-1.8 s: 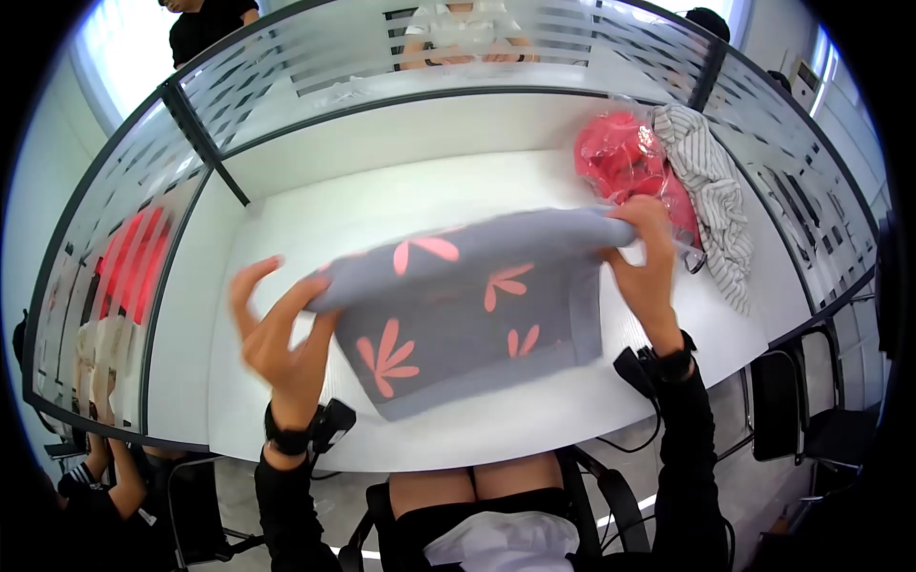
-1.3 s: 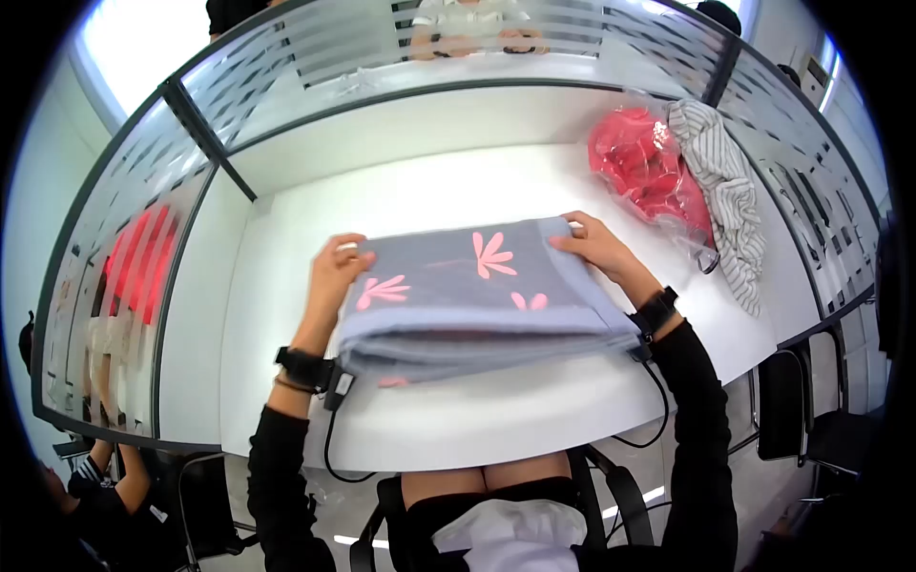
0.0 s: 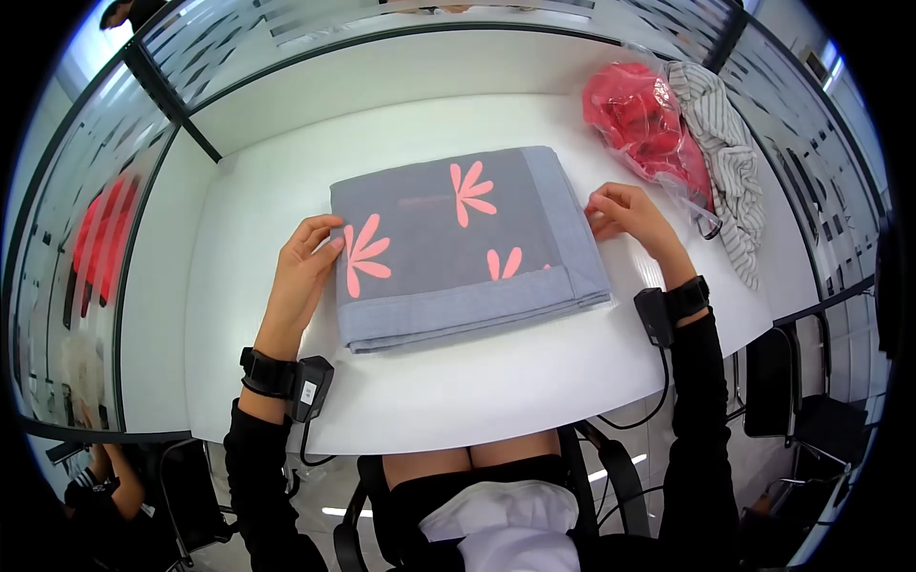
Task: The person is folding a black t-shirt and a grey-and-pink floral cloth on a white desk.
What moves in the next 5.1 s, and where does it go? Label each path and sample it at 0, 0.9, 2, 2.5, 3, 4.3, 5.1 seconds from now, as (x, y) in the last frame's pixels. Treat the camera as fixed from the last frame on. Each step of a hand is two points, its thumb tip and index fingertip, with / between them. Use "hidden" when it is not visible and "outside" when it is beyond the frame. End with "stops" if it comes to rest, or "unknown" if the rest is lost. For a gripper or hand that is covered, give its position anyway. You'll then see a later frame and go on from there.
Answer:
grey cloth with pink flowers: (461, 243) (462, 203) (456, 224) (456, 222) (454, 217) (468, 262) (474, 264)
left hand: (339, 241)/(342, 219) (311, 190)/(319, 158) (353, 253)/(358, 204) (337, 234)/(344, 205) (360, 241)/(362, 201) (393, 256)/(402, 235) (415, 280)/(427, 248)
right hand: (590, 199)/(590, 216) (596, 151)/(598, 127) (562, 226)/(565, 214) (569, 224)/(562, 220) (554, 269)/(540, 260) (551, 223)/(526, 225) (536, 260)/(512, 200)

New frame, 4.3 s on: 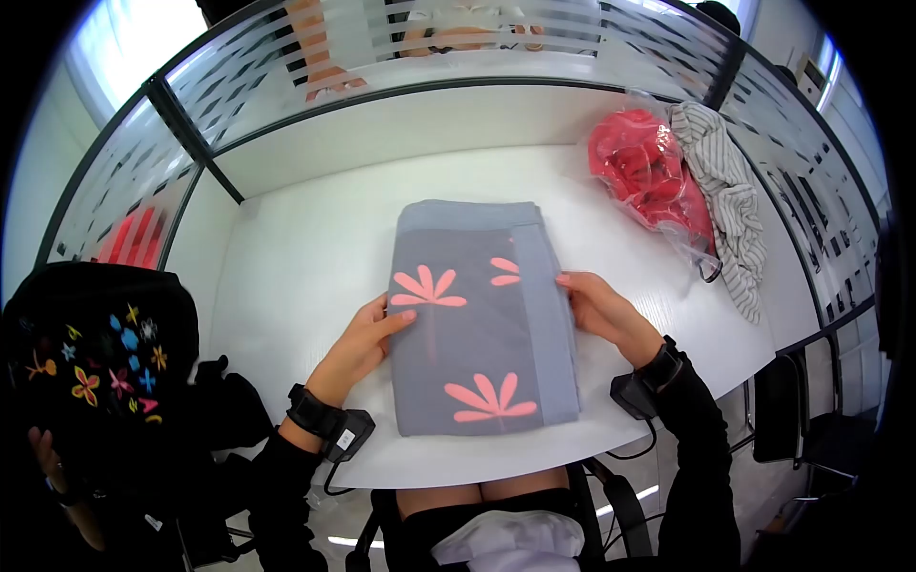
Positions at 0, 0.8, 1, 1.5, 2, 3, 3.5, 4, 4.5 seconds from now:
grey cloth with pink flowers: (481, 317) (486, 321) (507, 380) (497, 361) (499, 357) (501, 367) (509, 381) (454, 398) hidden
black t-shirt with colorful embroidery: (114, 372) (114, 372) (114, 372) (114, 372) (114, 372) (264, 352) (400, 215) stops
left hand: (413, 313)/(421, 291) (433, 336)/(443, 304) (412, 340)/(439, 346) (407, 329)/(411, 322) (300, 297)/(303, 275) (330, 286)/(330, 269) (494, 320)/(503, 280) (406, 418)/(406, 361) unknown
right hand: (557, 281)/(535, 280) (542, 317)/(522, 260) (561, 335)/(543, 321) (560, 327)/(574, 323) (556, 324)/(583, 313) (584, 335)/(566, 334) (580, 349)/(577, 346) (571, 304)/(550, 299) (559, 325)/(542, 328)

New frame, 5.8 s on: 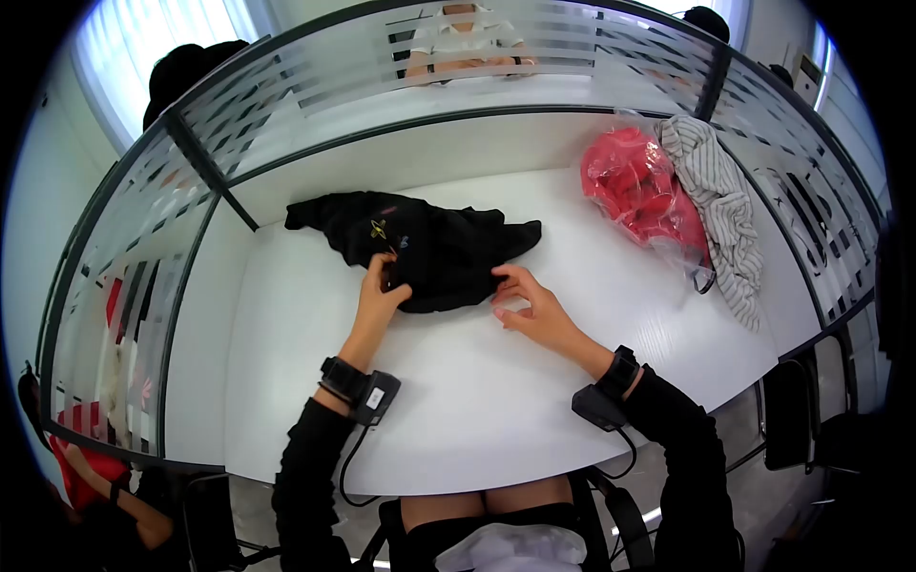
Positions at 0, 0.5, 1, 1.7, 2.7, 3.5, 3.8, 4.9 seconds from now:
black t-shirt with colorful embroidery: (426, 249) (433, 271) (443, 257) (452, 266) (443, 254) (445, 262) (444, 264) (442, 269)
left hand: (410, 289)/(400, 261) (447, 315)/(449, 298) (394, 283)/(372, 252) (400, 288)/(372, 262) (385, 284)/(375, 248) (394, 298)/(381, 257) (402, 289)/(381, 258) (401, 297)/(372, 264)
right hand: (495, 316)/(495, 273) (519, 293)/(518, 271) (533, 270)/(524, 265) (521, 306)/(504, 292) (538, 281)/(544, 236) (546, 308)/(530, 238) (524, 295)/(528, 237) (532, 296)/(520, 288)

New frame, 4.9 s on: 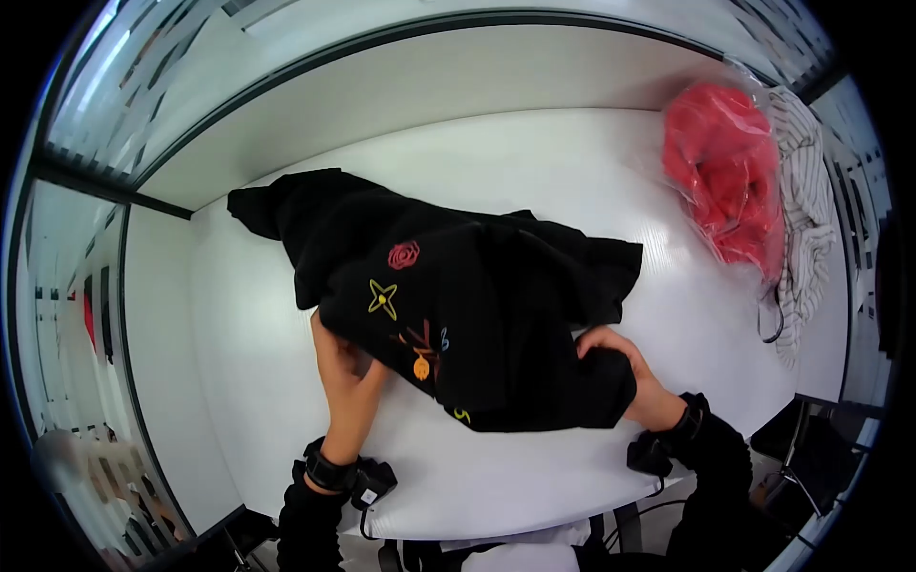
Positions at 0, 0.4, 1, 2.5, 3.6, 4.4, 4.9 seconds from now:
black t-shirt with colorful embroidery: (451, 307) (447, 307) (465, 328) (400, 522) (423, 554) outside hidden
left hand: (392, 346)/(341, 296) (377, 352)/(330, 306) (456, 432)/(428, 380) unknown
right hand: (589, 386)/(571, 355) (588, 386)/(578, 366) (560, 399)/(547, 396) unknown

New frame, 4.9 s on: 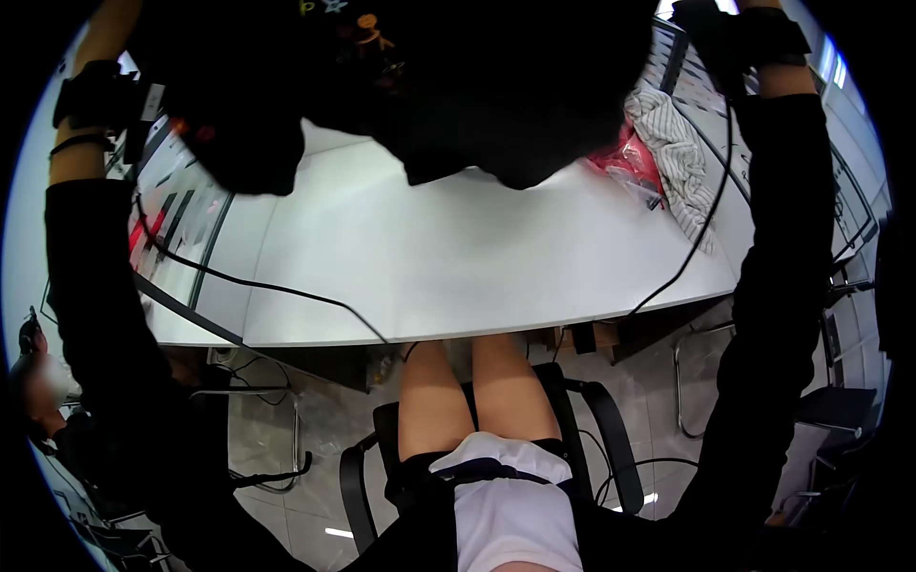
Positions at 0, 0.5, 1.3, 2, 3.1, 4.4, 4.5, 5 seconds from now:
black t-shirt with colorful embroidery: hidden hidden (446, 219) (460, 235) (459, 231) (469, 279) (466, 274) (465, 257)

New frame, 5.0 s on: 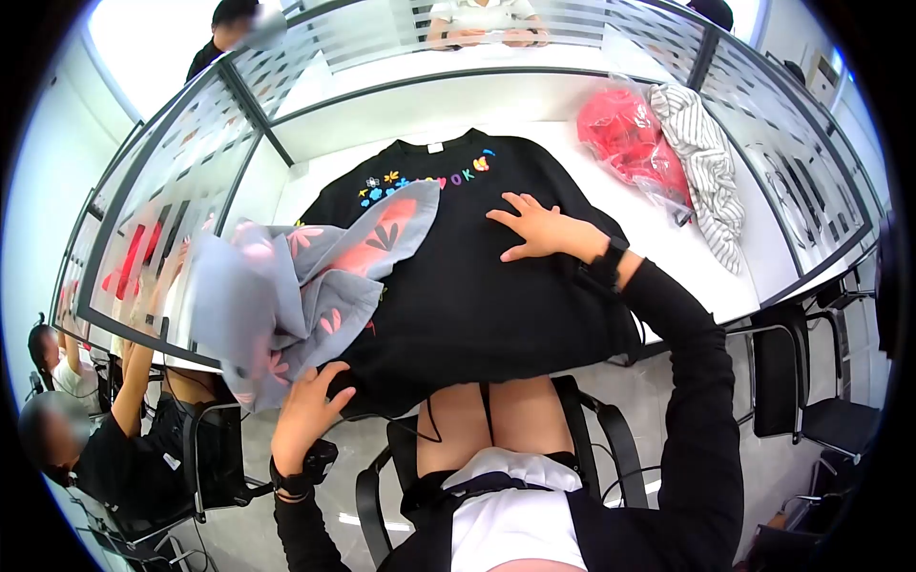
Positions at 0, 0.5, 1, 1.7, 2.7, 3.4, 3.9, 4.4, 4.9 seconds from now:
grey cloth with pink flowers: (293, 293) (293, 293) (332, 196) (334, 179) (332, 185) (334, 199) (346, 78) (580, 127) (689, 182)
black t-shirt with colorful embroidery: (479, 279) (481, 258) stops
left hand: (347, 387)/(341, 364) (386, 289)/(386, 223) (390, 244)/(396, 187) (397, 221)/(399, 172) (372, 235)/(391, 202) (329, 235)/(324, 193) outside unknown
right hand: (507, 263)/(492, 217) (510, 252)/(506, 193) (510, 211)/(508, 163) (505, 186)/(502, 144) (507, 186)/(502, 144) (513, 194)/(510, 161) (555, 250)/(545, 217) unknown

